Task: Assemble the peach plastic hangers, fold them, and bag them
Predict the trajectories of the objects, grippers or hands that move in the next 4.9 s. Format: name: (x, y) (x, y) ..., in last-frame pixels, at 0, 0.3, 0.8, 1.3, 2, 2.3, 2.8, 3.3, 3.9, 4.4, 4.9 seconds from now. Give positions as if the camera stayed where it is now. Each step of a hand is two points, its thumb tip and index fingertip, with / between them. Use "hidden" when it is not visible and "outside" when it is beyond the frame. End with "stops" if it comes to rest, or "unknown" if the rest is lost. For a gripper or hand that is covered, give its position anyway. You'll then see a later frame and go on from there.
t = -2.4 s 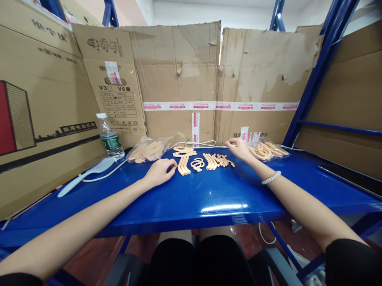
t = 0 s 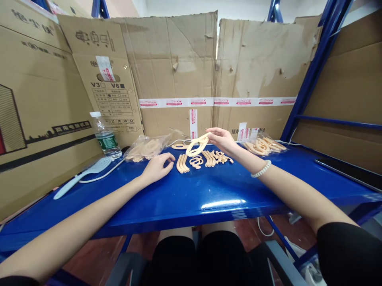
peach folding plastic hanger: (198, 145) (199, 155) (195, 166) (191, 159) (188, 170) (185, 171) (184, 179) (182, 182) (182, 179) (187, 173) (186, 169)
short peach plastic hanger link: hidden hidden hidden hidden (207, 143) (208, 146) (208, 150) (209, 154) (221, 138) (222, 152) (222, 155)
left hand: (172, 163)/(175, 162) (187, 155)/(187, 151) (194, 164)/(193, 161) (183, 151)/(179, 150) (197, 166)/(193, 166) (193, 159)/(192, 166) (198, 167)/(197, 170) (198, 168)/(194, 177) (198, 166)/(196, 175) (191, 161)/(193, 157) (186, 156)/(191, 152)
right hand: (207, 135)/(206, 132) (206, 142)/(204, 138) (200, 153)/(198, 146) (208, 148)/(209, 150) (200, 158)/(200, 156) (198, 162)/(198, 159) (198, 164)/(198, 161) (198, 166)/(199, 168) (212, 146)/(208, 150) (226, 155)/(222, 154) (194, 184)/(191, 186)

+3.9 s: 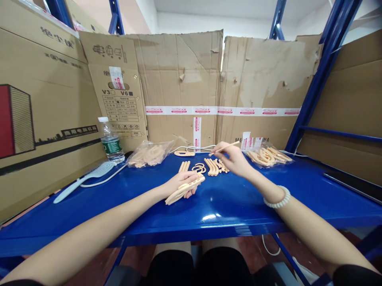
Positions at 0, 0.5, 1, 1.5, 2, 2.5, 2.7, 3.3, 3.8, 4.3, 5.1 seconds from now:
peach folding plastic hanger: (185, 189) (189, 183) (189, 179) (194, 178) (191, 170) (186, 166) (178, 162) (178, 161) (180, 162) (193, 174) (192, 176)
short peach plastic hanger link: (225, 148) (226, 161) (227, 165) (227, 165) hidden hidden hidden hidden hidden hidden hidden
curved peach plastic hanger arm: hidden hidden hidden hidden (209, 167) (218, 159) (221, 156) (211, 167) (210, 167) (209, 166) (207, 165)
left hand: (201, 175)/(199, 185) (194, 170)/(197, 166) (189, 165)/(195, 160) (195, 171)/(198, 168) (189, 162)/(193, 166) (185, 161)/(189, 164) (175, 158)/(180, 160) (175, 158)/(179, 160) (178, 158)/(180, 162) (197, 167)/(195, 172) (197, 171)/(197, 173)
right hand: (216, 155)/(212, 159) (230, 164)/(225, 163) (197, 194)/(193, 196) (199, 190)/(197, 189) (206, 179)/(203, 180) (204, 171)/(203, 174) (210, 164)/(208, 166) (211, 169)/(206, 170) (208, 171)/(204, 173) (206, 172)/(198, 164) (198, 186)/(195, 186)

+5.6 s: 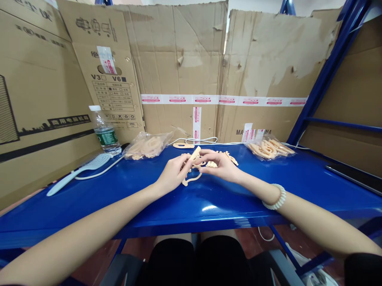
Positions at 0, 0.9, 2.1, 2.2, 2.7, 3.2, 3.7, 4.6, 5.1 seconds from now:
peach folding plastic hanger: (192, 167) (185, 180) (174, 174) (176, 173) (189, 170) (188, 172) (195, 158) (175, 161) (177, 164)
short peach plastic hanger link: (199, 154) (212, 178) (227, 148) (229, 153) (225, 157) (225, 157) hidden hidden hidden
peach plastic hanger hook: hidden hidden hidden hidden hidden hidden (201, 169) (201, 168) (208, 157)
left hand: (194, 161)/(197, 162) (191, 169)/(192, 167) (185, 154)/(186, 162) (183, 154)/(185, 161) (181, 152)/(181, 156) (182, 151)/(183, 157) (197, 173)/(202, 166) (195, 171)/(191, 174) (175, 167)/(178, 169)
right hand: (198, 170)/(195, 163) (197, 167)/(197, 175) (230, 148)/(225, 149) (230, 151)/(225, 152) (228, 153)/(218, 151) (199, 182)/(192, 173) (200, 174)/(204, 172) (201, 170)/(204, 174) (207, 154)/(208, 158)

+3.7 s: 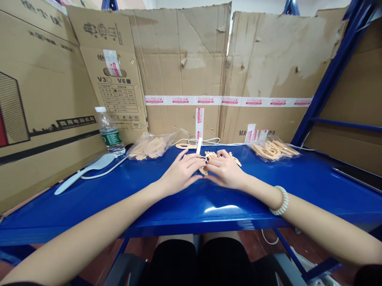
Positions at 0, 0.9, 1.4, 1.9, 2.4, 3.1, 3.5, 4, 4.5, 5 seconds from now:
peach folding plastic hanger: (199, 159) (179, 162) (180, 164) (181, 165) (184, 163) hidden hidden hidden hidden hidden
peach plastic hanger hook: (204, 170) (205, 169) (211, 158) (203, 161) stops
left hand: (201, 174)/(205, 167) (199, 172)/(195, 174) (178, 168)/(181, 170) (182, 167)/(185, 171) (194, 175)/(197, 166) (191, 168)/(194, 165) stops
right hand: (204, 175)/(207, 173) (204, 171)/(207, 174) (210, 155)/(211, 158) (202, 162)/(205, 163) (216, 155)/(217, 155) (215, 163)/(213, 157) (230, 168)/(223, 161) (231, 167)/(225, 161) (233, 164)/(228, 160) (246, 161)/(235, 152)

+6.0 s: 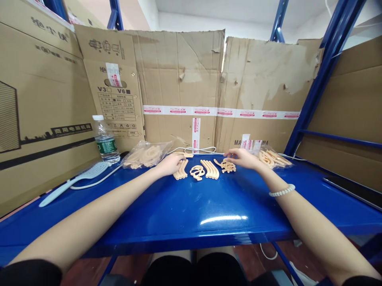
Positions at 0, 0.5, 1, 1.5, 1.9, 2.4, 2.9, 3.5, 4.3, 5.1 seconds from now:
peach folding plastic hanger: (184, 155) (184, 154) (185, 153) (211, 162) (202, 172) (202, 174) (202, 175) (200, 172) (198, 172) (189, 191)
short peach plastic hanger link: hidden hidden hidden hidden hidden hidden hidden hidden (215, 149) (214, 162)
left hand: (185, 163)/(186, 160) (182, 156)/(182, 153) (185, 154)/(185, 151) (205, 161)/(208, 168) (205, 177)/(202, 174) (203, 171)/(202, 174) (202, 178)/(193, 174) (196, 173)/(187, 170) (194, 173)/(190, 162) (204, 179)/(202, 179)
right hand: (226, 159)/(224, 157) (227, 156)/(223, 152) (225, 158)/(222, 155) (213, 163)/(209, 161) (205, 169)/(203, 169) (205, 166)/(202, 163) (211, 160)/(206, 162) (209, 164)/(209, 164) (212, 161)/(213, 156) (203, 176)/(204, 172)

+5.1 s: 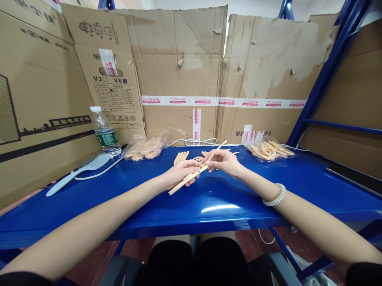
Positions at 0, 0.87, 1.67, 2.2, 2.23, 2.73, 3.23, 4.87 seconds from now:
peach folding plastic hanger: (189, 179) (188, 184) (187, 185) (187, 186) (187, 186) (188, 188) (185, 175) (191, 172)
short peach plastic hanger link: (215, 152) (214, 167) (219, 172) (220, 174) (220, 174) (224, 183) (232, 142) hidden
left hand: (205, 168)/(203, 169) (205, 172)/(199, 180) (203, 171)/(206, 178) unknown
right hand: (204, 165)/(205, 161) (208, 168)/(202, 174) (211, 166)/(206, 175) (210, 167)/(206, 175) (210, 167)/(206, 175) (208, 172)/(207, 178) (234, 150)/(229, 142) unknown

